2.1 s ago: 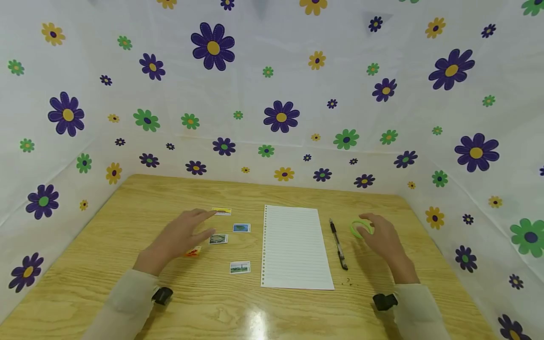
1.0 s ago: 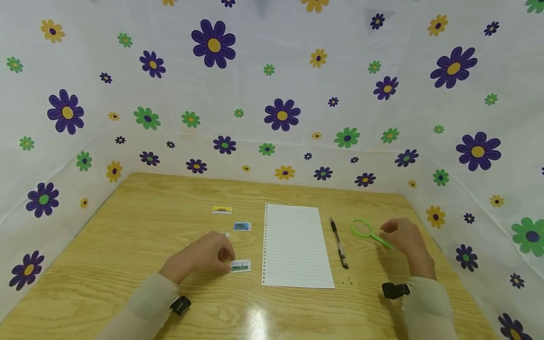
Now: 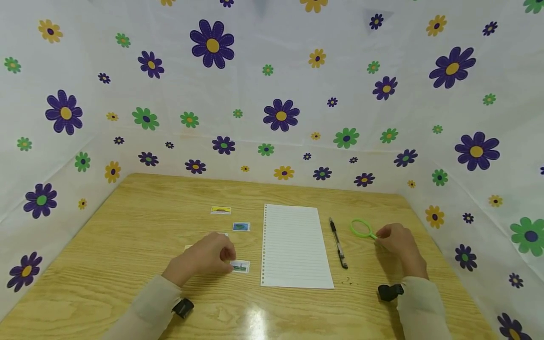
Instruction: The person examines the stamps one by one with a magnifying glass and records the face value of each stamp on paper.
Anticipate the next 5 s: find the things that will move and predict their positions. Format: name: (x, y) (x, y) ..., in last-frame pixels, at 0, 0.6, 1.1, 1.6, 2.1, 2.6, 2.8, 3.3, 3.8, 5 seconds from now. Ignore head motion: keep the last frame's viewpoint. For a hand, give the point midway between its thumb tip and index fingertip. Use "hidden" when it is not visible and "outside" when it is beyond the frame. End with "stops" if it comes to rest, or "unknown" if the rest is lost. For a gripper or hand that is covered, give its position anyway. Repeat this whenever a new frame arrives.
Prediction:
green magnifying glass: (371, 234) (372, 234) (365, 233) (346, 228) (324, 231) (309, 234) (302, 237) (285, 243) (276, 249) (261, 258)
right hand: (376, 236) (377, 238) (372, 234) (351, 230) (333, 233) (318, 235) (311, 237) (296, 242) (288, 245) (274, 255)

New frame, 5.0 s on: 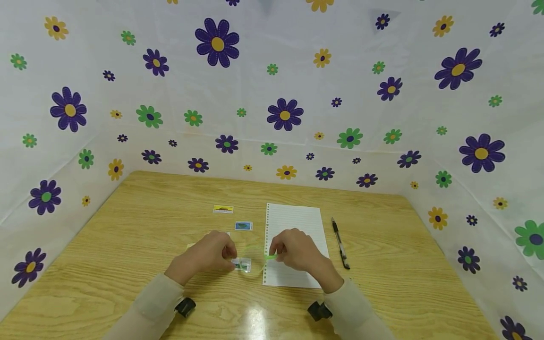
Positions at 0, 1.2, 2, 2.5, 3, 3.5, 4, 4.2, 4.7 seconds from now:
green magnifying glass: (264, 258) (262, 260) (265, 258) (315, 238) (357, 229) (367, 228) (377, 232) (380, 234) (382, 236)
right hand: (276, 254) (276, 257) (279, 254) (325, 239) (362, 232) (373, 231) (383, 234) (386, 236) (390, 239)

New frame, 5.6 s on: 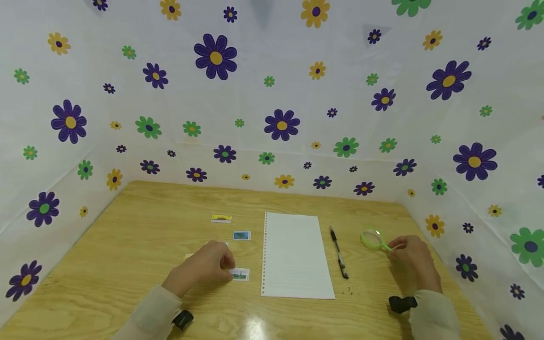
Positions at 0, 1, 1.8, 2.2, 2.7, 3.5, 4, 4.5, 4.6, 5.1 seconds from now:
left hand: (235, 271) (236, 271) (235, 271) (235, 270) (235, 271) (252, 253) (269, 261) stops
right hand: (387, 248) (388, 250) (387, 252) (388, 241) (372, 234) (360, 235) (347, 238) (338, 236) (336, 237) (333, 235)

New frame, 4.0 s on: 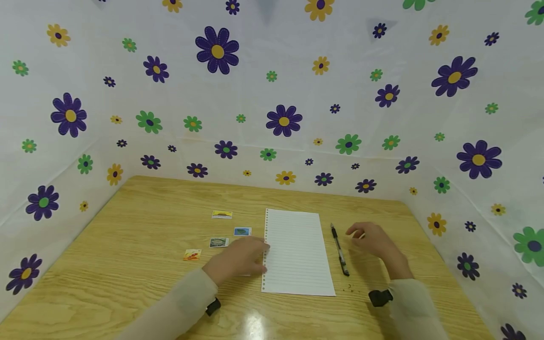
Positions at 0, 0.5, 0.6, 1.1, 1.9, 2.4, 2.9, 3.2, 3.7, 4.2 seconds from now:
black pen: (340, 250) (340, 250) (340, 250) (338, 251) (330, 246) (335, 214) (334, 206) (329, 212) (316, 210) (305, 210)
right hand: (349, 236) (339, 234) (337, 234) (334, 233) (334, 234) (333, 221) (324, 217) (315, 223) (298, 219) (286, 217)

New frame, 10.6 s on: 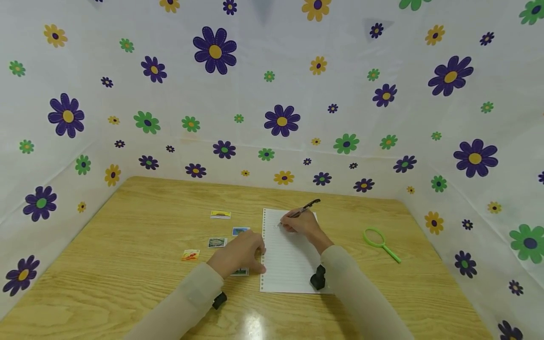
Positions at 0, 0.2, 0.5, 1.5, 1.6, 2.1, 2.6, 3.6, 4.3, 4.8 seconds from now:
black pen: (300, 212) (299, 211) (299, 212) (324, 221) (327, 222) (339, 231) (346, 244) (347, 250) (345, 254) (344, 254)
right hand: (283, 218) (282, 218) (282, 218) (308, 219) (312, 218) (329, 221) (339, 226) (343, 230) stops

